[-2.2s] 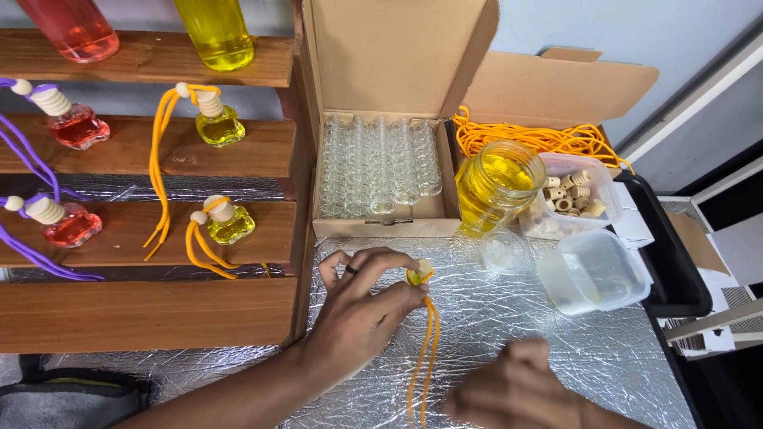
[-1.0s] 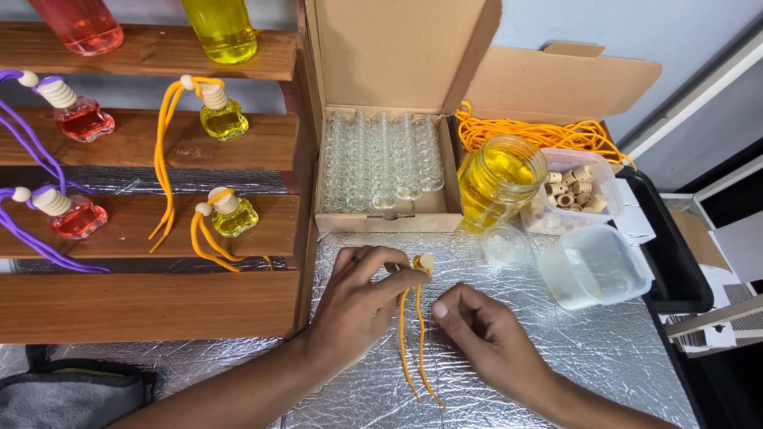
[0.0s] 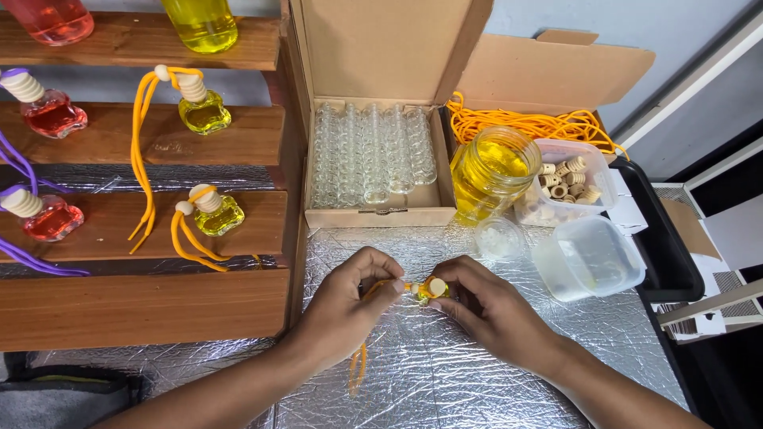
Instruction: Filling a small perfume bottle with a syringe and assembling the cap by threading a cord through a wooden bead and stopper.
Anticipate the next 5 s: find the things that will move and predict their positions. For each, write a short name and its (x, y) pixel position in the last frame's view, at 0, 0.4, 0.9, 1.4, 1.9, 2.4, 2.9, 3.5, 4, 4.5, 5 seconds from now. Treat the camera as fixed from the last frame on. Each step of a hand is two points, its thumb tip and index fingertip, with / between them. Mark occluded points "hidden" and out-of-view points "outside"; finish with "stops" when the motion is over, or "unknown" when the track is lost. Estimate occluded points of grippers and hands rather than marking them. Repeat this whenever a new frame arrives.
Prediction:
small yellow perfume bottle with wooden cap and orange cord: (429, 292) (426, 296) (429, 300) (428, 296) (425, 298) (424, 303) stops
left hand: (400, 286)/(401, 281) (407, 288)/(406, 297) (413, 288)/(401, 307) (400, 283)/(396, 298) (404, 289)/(401, 299) (395, 296)/(401, 295) (409, 301)/(401, 319) (416, 313)/(416, 320) (414, 310)/(413, 317) (406, 296)/(407, 308) (415, 304)/(408, 316)
right hand: (433, 309)/(427, 289) (430, 315)/(424, 298) (432, 317)/(425, 300) (429, 312)/(427, 295) (428, 313)/(423, 296) (426, 320)/(415, 299) (425, 318)/(419, 299) (429, 322)/(419, 302) (436, 318)/(424, 290) (432, 314)/(422, 274) (428, 320)/(425, 292)

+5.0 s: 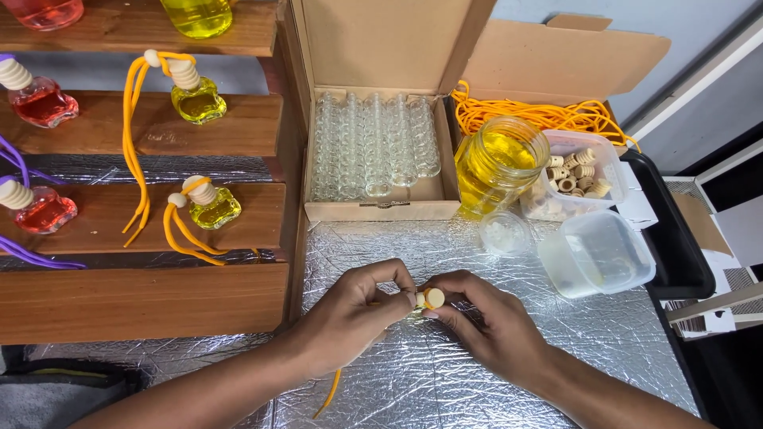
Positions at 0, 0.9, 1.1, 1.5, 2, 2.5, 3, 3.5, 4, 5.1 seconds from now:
small yellow perfume bottle with wooden cap and orange cord: (428, 303) (436, 274) (441, 268) (433, 269) (430, 264) (417, 250) (406, 237) (405, 228) stops
left hand: (418, 301)/(411, 314) (384, 249)/(383, 272) (350, 232)/(365, 237) (400, 298)/(420, 306) (402, 290)/(419, 263) (398, 294)/(403, 245) (400, 282)/(393, 230) stops
right hand: (431, 318)/(428, 289) (441, 294)/(439, 266) (445, 287)/(446, 259) (440, 289)/(435, 262) (443, 277)/(434, 247) (444, 278)/(432, 245) (432, 284)/(418, 243) (425, 282)/(417, 232) (429, 278)/(416, 233) (430, 277)/(417, 241)

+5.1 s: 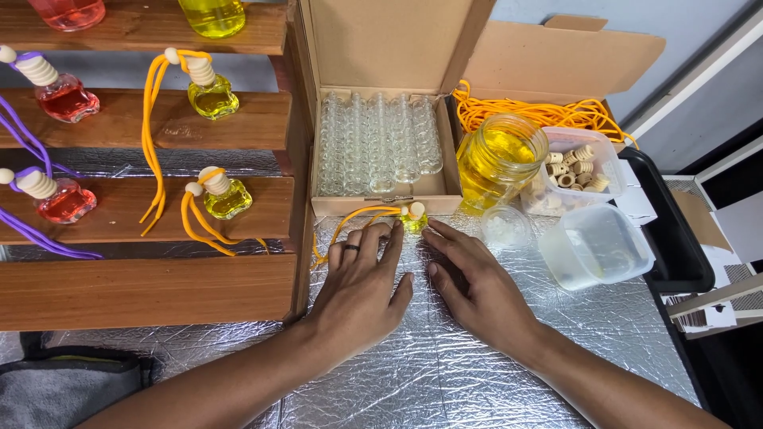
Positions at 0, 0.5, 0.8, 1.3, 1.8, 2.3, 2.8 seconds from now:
left hand: (405, 277)/(398, 224) (411, 278)/(401, 228) (413, 277)/(400, 224) (413, 277)/(399, 224) (412, 277)/(400, 224) (414, 275)/(396, 224) (412, 280)/(395, 262)
right hand: (433, 267)/(420, 232) (429, 270)/(422, 232) (429, 271)/(421, 232) (429, 271)/(421, 234) (429, 273)/(421, 235) (429, 271)/(421, 235) (434, 280)/(425, 252)

